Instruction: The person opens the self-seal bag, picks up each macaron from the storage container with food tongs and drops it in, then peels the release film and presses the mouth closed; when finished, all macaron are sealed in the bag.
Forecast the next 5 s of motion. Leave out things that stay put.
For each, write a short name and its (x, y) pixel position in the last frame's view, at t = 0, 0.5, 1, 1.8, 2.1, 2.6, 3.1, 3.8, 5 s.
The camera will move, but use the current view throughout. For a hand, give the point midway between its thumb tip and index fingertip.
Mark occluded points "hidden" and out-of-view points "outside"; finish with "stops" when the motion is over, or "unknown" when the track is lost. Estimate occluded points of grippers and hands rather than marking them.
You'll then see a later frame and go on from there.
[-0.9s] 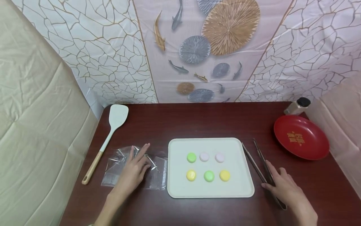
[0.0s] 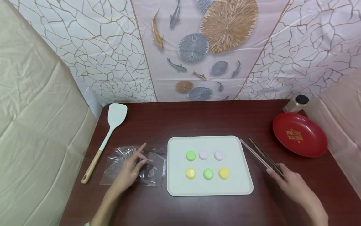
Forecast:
metal food tongs: (265, 161) (257, 183) (255, 184) (206, 171) (196, 168) (184, 166) (170, 165) (151, 166) (179, 164)
yellow macaron: (224, 173) (224, 173) (223, 172) (178, 165) (168, 164) (157, 163) (144, 164) (120, 167) (114, 168)
right hand: (272, 168) (268, 191) (265, 190) (219, 174) (209, 170) (196, 168) (181, 166) (163, 170) (194, 167)

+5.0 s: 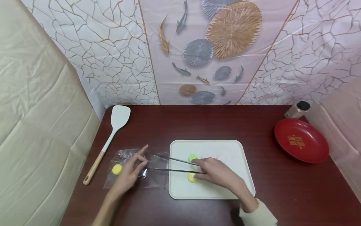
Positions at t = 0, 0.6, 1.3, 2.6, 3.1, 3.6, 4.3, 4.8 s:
metal food tongs: (182, 166) (242, 163) (249, 172) (199, 175) (184, 174) (166, 170) (153, 167) (153, 166)
pale pink macaron: (221, 158) (221, 158) (221, 159) (171, 168) (159, 169) (144, 164) (128, 158) (128, 157)
right hand: (196, 170) (252, 171) (261, 180) (212, 178) (198, 177) (180, 174) (166, 172) (164, 170)

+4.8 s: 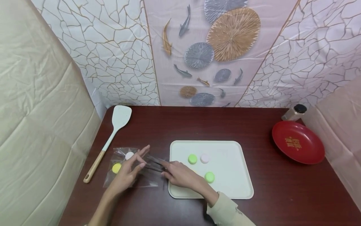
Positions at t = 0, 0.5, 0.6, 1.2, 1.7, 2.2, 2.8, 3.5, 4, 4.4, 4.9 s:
metal food tongs: (153, 165) (152, 166) (152, 166) (152, 165) (149, 164) (165, 163) (223, 178) (234, 185) (229, 182) (206, 176) (192, 173)
pale pink macaron: (129, 156) (126, 157) (126, 157) (124, 158) (121, 157) stops
green macaron: (210, 177) (210, 177) (210, 177) (210, 177) (210, 177) (210, 177) (210, 177) (210, 176) (204, 173) (181, 171) (168, 169)
right hand: (164, 170) (163, 171) (163, 170) (161, 166) (155, 165) (180, 166) (233, 181) (247, 189) (241, 186) (219, 179) (203, 175)

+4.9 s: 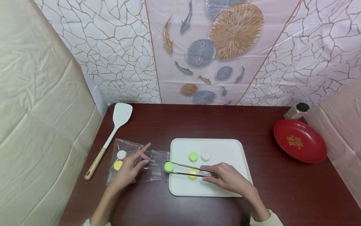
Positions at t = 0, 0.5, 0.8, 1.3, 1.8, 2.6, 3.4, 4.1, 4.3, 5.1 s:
metal food tongs: (193, 171) (177, 169) (170, 167) (158, 166) (155, 167) (185, 167) (230, 163) (231, 167) (232, 167) (192, 169)
green macaron: (169, 167) (156, 166) (149, 165) (142, 164) (135, 164) hidden hidden hidden hidden hidden
pale pink macaron: (205, 156) (205, 156) (205, 156) (205, 156) (205, 156) (205, 156) (205, 156) (206, 157) (206, 156) (165, 164)
right hand: (204, 173) (190, 171) (182, 169) (170, 167) (165, 167) (199, 169) (241, 171) (241, 173) (242, 173) (202, 172)

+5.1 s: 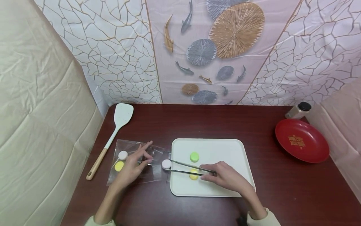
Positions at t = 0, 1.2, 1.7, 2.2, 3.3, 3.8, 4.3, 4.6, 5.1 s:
metal food tongs: (193, 169) (160, 161) (156, 161) (167, 161) (218, 177) (220, 180) (210, 174) (207, 170) (199, 167)
pale pink macaron: (166, 164) hidden (132, 153) (132, 153) (132, 153) (132, 153) (132, 153) (132, 153) hidden
yellow macaron: (193, 175) (193, 175) (193, 175) (193, 175) (193, 175) (193, 176) (183, 170) (181, 167) (174, 164)
right hand: (203, 172) (169, 164) (165, 163) (180, 164) (230, 181) (231, 184) (222, 176) (219, 173) (212, 169)

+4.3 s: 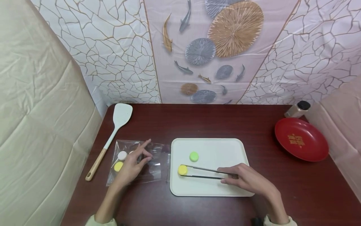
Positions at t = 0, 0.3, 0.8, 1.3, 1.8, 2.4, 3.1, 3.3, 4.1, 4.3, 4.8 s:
metal food tongs: (209, 174) (206, 170) (199, 167) (179, 166) (165, 166) (184, 164) (219, 163) (220, 164) (197, 164) (183, 164) (166, 159)
yellow macaron: (182, 170) (180, 167) (173, 164) (155, 163) (144, 167) stops
green macaron: (194, 156) (194, 156) (194, 156) (194, 156) (194, 156) (194, 156) (194, 156) (194, 157) (172, 159) (159, 161) (143, 158)
right hand: (222, 176) (219, 173) (211, 169) (191, 166) (178, 166) (197, 165) (230, 167) (231, 168) (210, 167) (195, 166) (178, 161)

